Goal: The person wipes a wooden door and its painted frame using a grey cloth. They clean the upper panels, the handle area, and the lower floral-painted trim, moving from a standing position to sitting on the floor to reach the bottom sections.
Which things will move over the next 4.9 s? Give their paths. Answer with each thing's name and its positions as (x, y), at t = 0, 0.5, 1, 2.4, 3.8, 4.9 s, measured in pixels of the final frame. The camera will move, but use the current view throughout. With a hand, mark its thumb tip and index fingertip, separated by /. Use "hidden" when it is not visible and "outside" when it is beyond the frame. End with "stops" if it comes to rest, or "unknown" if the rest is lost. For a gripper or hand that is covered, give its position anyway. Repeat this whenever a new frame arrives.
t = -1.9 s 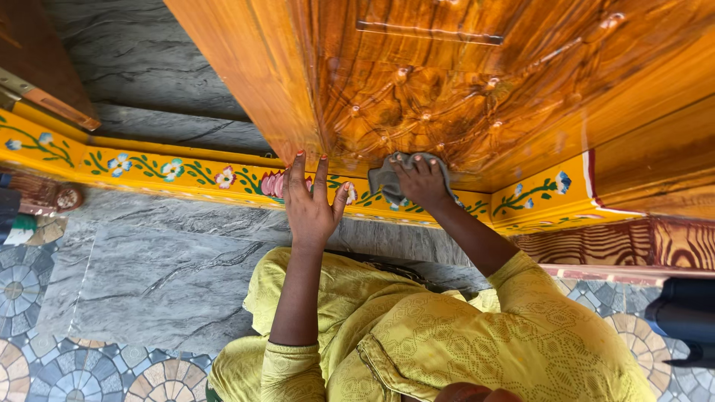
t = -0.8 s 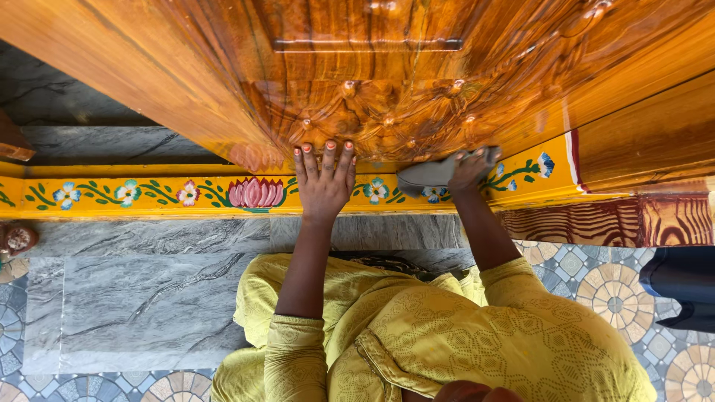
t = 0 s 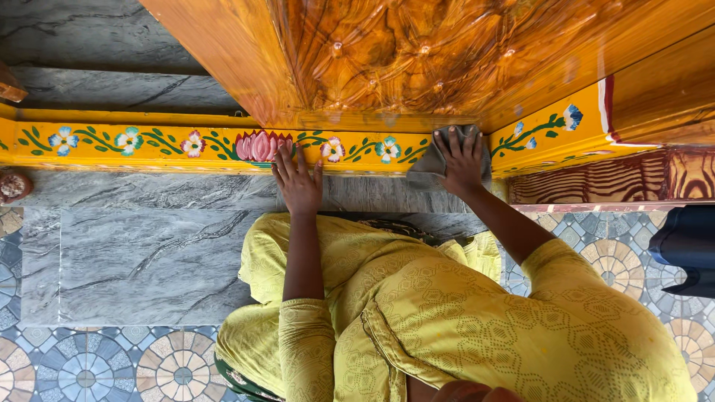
grey cloth: (447, 160) (424, 173) (348, 167) (151, 184) (354, 174) (425, 169)
left hand: (320, 161)/(298, 143) (309, 163)/(288, 150) (260, 172)/(239, 165) (243, 191)/(217, 196) (264, 175)/(238, 162) (260, 176)/(240, 163)
right hand: (432, 168)/(439, 134) (413, 181)/(422, 142) (327, 171)/(307, 153) (132, 193)/(94, 177) (335, 176)/(321, 152) (418, 165)/(428, 133)

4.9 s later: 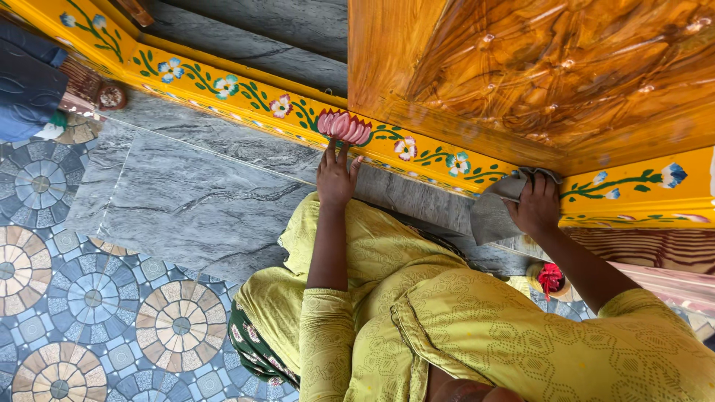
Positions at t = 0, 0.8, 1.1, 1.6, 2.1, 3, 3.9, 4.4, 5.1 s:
grey cloth: (509, 205) (367, 156) (339, 140) (383, 168) (485, 196) (512, 203) (364, 147) (316, 133) (340, 155)
left hand: (361, 158)/(345, 141) (350, 154)/(330, 140) (348, 156)/(323, 138) (351, 157)/(332, 138) (350, 155)/(333, 138) (352, 156)/(337, 143) (348, 153)/(333, 143) (350, 153)/(325, 138) (372, 151)/(342, 134)
right hand: (503, 200)/(526, 173) (348, 154)/(334, 124) (322, 144)/(311, 119) (378, 168)/(370, 135) (475, 198)/(489, 163) (518, 200)/(528, 174) (354, 146)/(351, 124) (316, 147)/(301, 120) (375, 165)/(373, 137)

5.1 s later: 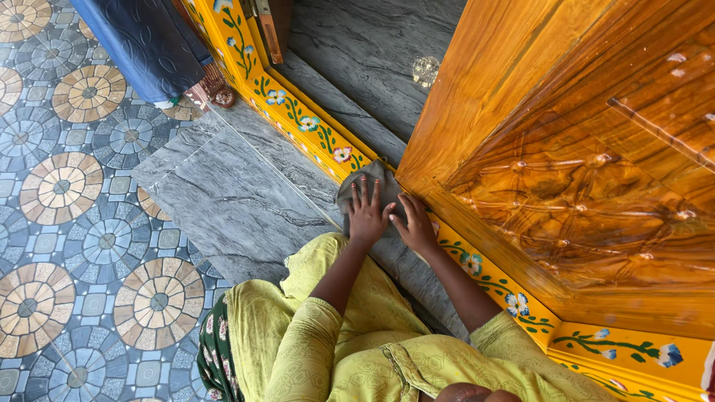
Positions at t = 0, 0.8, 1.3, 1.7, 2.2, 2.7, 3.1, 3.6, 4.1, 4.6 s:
grey cloth: (366, 195) (314, 146) (286, 120) (302, 140) (346, 180) (353, 188) (323, 162) (291, 126) (287, 122) (334, 163)
left hand: (394, 205)/(376, 180) (337, 143)/(319, 126) (312, 110)/(287, 97) (320, 129)/(304, 117) (372, 187)/(371, 170) (379, 190)/(365, 170) (348, 154)/(330, 141) (311, 114)/(287, 106) (307, 109)/(278, 103) (360, 157)/(336, 143)
right hand: (392, 217)/(400, 194) (365, 211)/(368, 190) (368, 211)/(371, 195) (364, 202)/(369, 180) (366, 186)/(366, 165) (370, 186)/(367, 169) (366, 193)/(364, 176) (362, 195)/(363, 179) (361, 192)/(362, 177) (362, 180)/(367, 157)

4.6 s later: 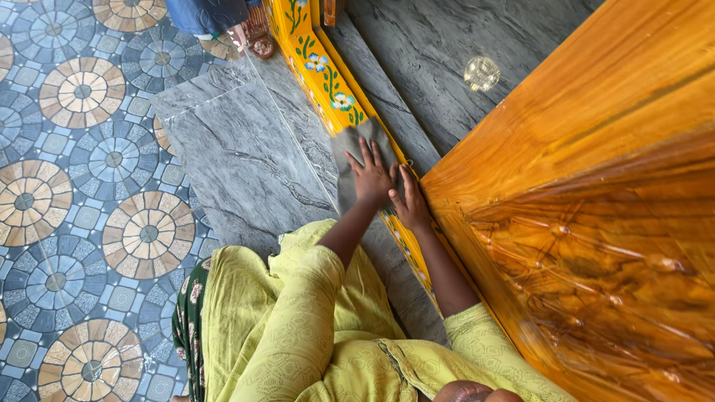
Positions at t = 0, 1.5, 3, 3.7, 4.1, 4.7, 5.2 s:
grey cloth: (365, 162) (331, 105) (363, 169) (330, 94) (323, 81) (363, 164) (383, 162)
left hand: (396, 163)/(373, 141) (358, 99)/(333, 82) (398, 174)/(376, 151) (356, 87)/(330, 69) (345, 70)/(320, 55) (392, 165)/(371, 142) (367, 172)/(364, 150)
right hand: (391, 191)/(402, 166) (397, 210)/(403, 190) (390, 195)/(396, 172) (395, 205)/(401, 186) (395, 205)/(400, 187) (394, 192)/(402, 172) (374, 187)/(386, 167)

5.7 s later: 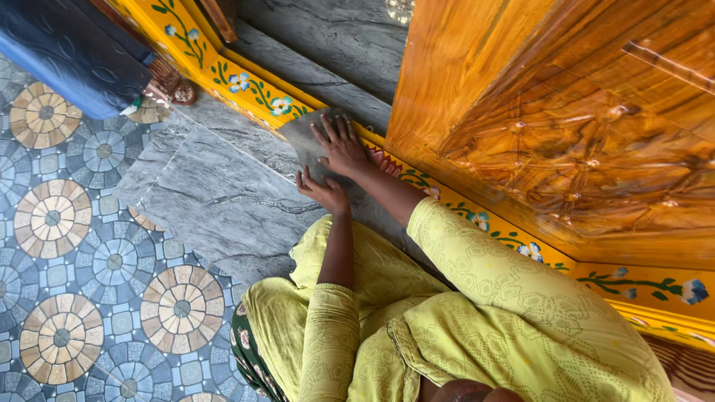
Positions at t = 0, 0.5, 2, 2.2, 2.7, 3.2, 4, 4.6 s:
grey cloth: (321, 143) (396, 180) (423, 188) (460, 217) (533, 260) (530, 262) (434, 194) (493, 239)
left hand: (323, 177)/(306, 166) (364, 156)/(357, 146) (429, 189)/(430, 169) (439, 211)/(448, 189) (437, 215)/(452, 194) (440, 214)/(452, 195) (422, 202)/(433, 177) (431, 203)/(433, 175)
right hand: (321, 160)/(316, 125) (392, 188)/(393, 157) (421, 195)/(425, 168) (455, 221)/(465, 190) (523, 267)/(561, 247) (524, 269)/(557, 243) (432, 198)/(440, 177) (498, 252)/(513, 222)

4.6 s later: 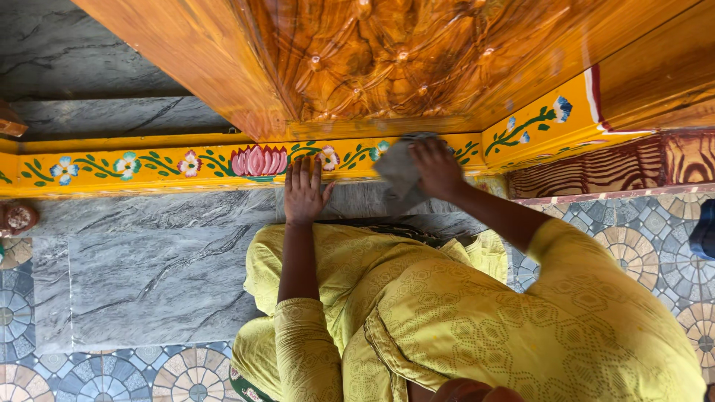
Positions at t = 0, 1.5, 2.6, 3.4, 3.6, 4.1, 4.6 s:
grey cloth: (409, 171) (215, 184) (262, 199) (152, 215) (123, 215) (101, 210) (148, 205)
left hand: (333, 181)/(316, 156) (231, 195)/(208, 191) (226, 205)/(215, 200) (198, 222)/(180, 228) (200, 221)/(182, 228) (194, 227)/(179, 231) (190, 224)/(173, 231)
right hand: (421, 179)/(414, 146) (227, 205)/(199, 185) (258, 203)/(235, 187) (146, 220)/(112, 218) (120, 223)/(84, 220) (95, 217)/(65, 213) (149, 213)/(118, 210)

